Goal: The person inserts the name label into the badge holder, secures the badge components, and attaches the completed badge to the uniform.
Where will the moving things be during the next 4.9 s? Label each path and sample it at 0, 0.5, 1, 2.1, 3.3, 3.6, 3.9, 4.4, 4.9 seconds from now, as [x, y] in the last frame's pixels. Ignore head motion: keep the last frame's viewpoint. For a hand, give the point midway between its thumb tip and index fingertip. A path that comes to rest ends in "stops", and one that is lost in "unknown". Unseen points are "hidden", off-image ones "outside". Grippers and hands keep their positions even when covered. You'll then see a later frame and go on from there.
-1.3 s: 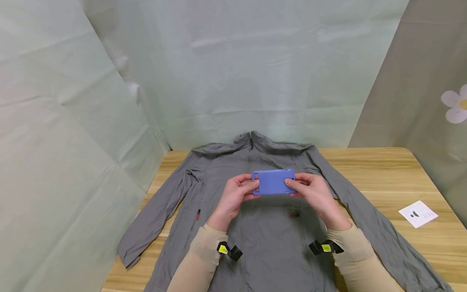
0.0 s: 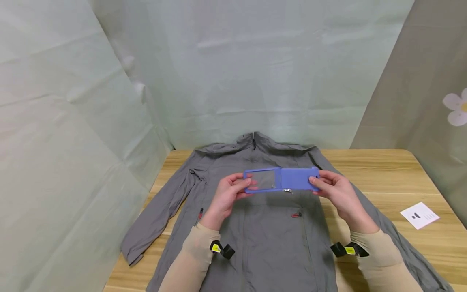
blue badge holder frame with clear window: [263, 180] [252, 181] [247, 185] [241, 186] [239, 189] [241, 189] [241, 189] [244, 190] [247, 190]
solid blue badge back cover: [300, 179] [300, 184] [291, 200] [287, 203] [285, 208] stops
left hand: [244, 179] [233, 179] [228, 184] [223, 186] [220, 188] [222, 188] [223, 189] [225, 189] [228, 189]
right hand: [306, 176] [305, 183] [295, 200] [291, 201] [286, 207] [287, 207] [290, 206] [292, 206] [296, 207]

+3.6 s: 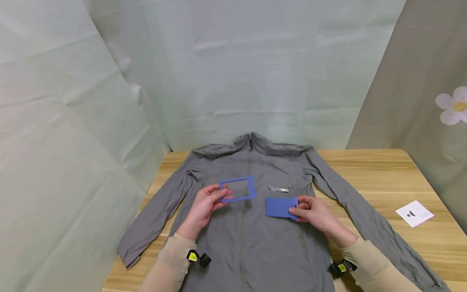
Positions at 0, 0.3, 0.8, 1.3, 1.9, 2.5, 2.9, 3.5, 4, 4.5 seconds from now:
blue badge holder frame with clear window: [238, 190] [238, 189] [241, 191] [244, 190] [246, 189] [251, 186] [256, 184] [259, 185] stops
left hand: [219, 189] [220, 189] [222, 190] [225, 189] [227, 188] [232, 185] [237, 183] [240, 184] stops
right hand: [284, 207] [287, 206] [289, 206] [293, 207] [300, 203] [319, 199] [333, 196] [361, 197] [399, 205] [399, 212]

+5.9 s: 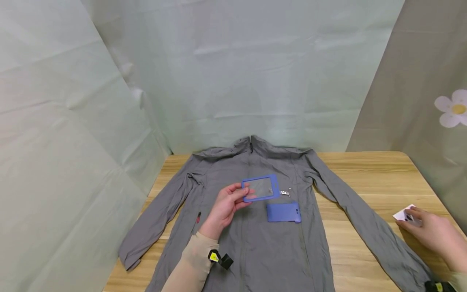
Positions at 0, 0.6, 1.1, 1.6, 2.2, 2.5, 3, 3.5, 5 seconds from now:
white printed name card: [409, 217] [410, 213] [410, 209] [400, 203] [383, 196] [371, 190] [340, 182] [328, 174] [297, 190]
right hand: [398, 217] [396, 213] [400, 213] [400, 202] [388, 193] [376, 187] [348, 179] [335, 174] [303, 186]

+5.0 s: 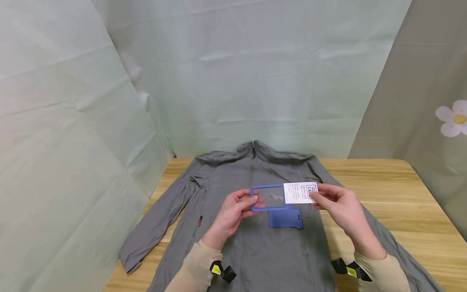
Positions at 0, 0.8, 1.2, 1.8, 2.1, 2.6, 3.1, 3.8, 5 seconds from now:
blue badge holder frame with clear window: [270, 197] [270, 197] [270, 197] [271, 199] [272, 199] [272, 199] [273, 199] [278, 202] [279, 203]
white printed name card: [301, 193] [299, 196] [298, 196] [295, 197] [293, 198] [290, 198] [290, 197] [283, 201] [281, 203]
right hand: [305, 191] [303, 193] [303, 193] [300, 194] [298, 194] [295, 194] [296, 193] [291, 197] [288, 201]

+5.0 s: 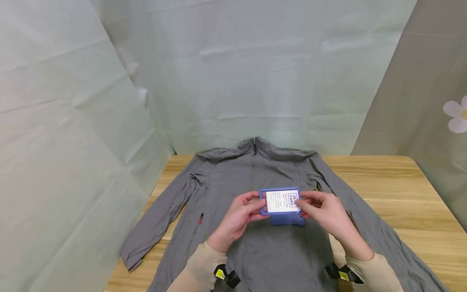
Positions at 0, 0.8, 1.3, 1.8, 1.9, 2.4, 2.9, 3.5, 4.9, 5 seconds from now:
blue badge holder frame with clear window: [280, 201] [281, 202] [281, 202] [281, 202] [281, 202] [276, 199] [271, 194] [266, 190] stops
white printed name card: [282, 201] [280, 203] [280, 203] [279, 203] [279, 203] [274, 199] [269, 194] [264, 190] stops
left hand: [259, 200] [260, 202] [261, 203] [261, 202] [260, 202] [256, 198] [251, 194] [245, 191] stops
right hand: [290, 200] [289, 202] [288, 202] [288, 202] [288, 201] [294, 194] [298, 197] [292, 205] [290, 213] [290, 213]

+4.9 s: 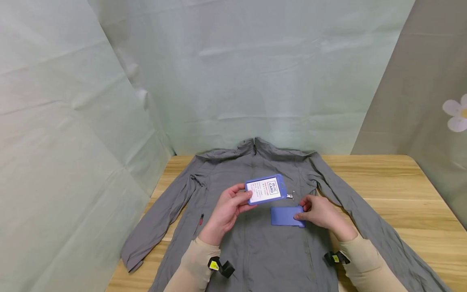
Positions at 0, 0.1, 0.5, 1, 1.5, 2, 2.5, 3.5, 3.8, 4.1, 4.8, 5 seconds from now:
solid blue badge back cover: [287, 216] [288, 216] [288, 216] [290, 216] [293, 207] [313, 176] [304, 187] [301, 188] stops
right hand: [290, 213] [290, 213] [291, 214] [293, 212] [295, 205] [318, 178] [308, 186] stops

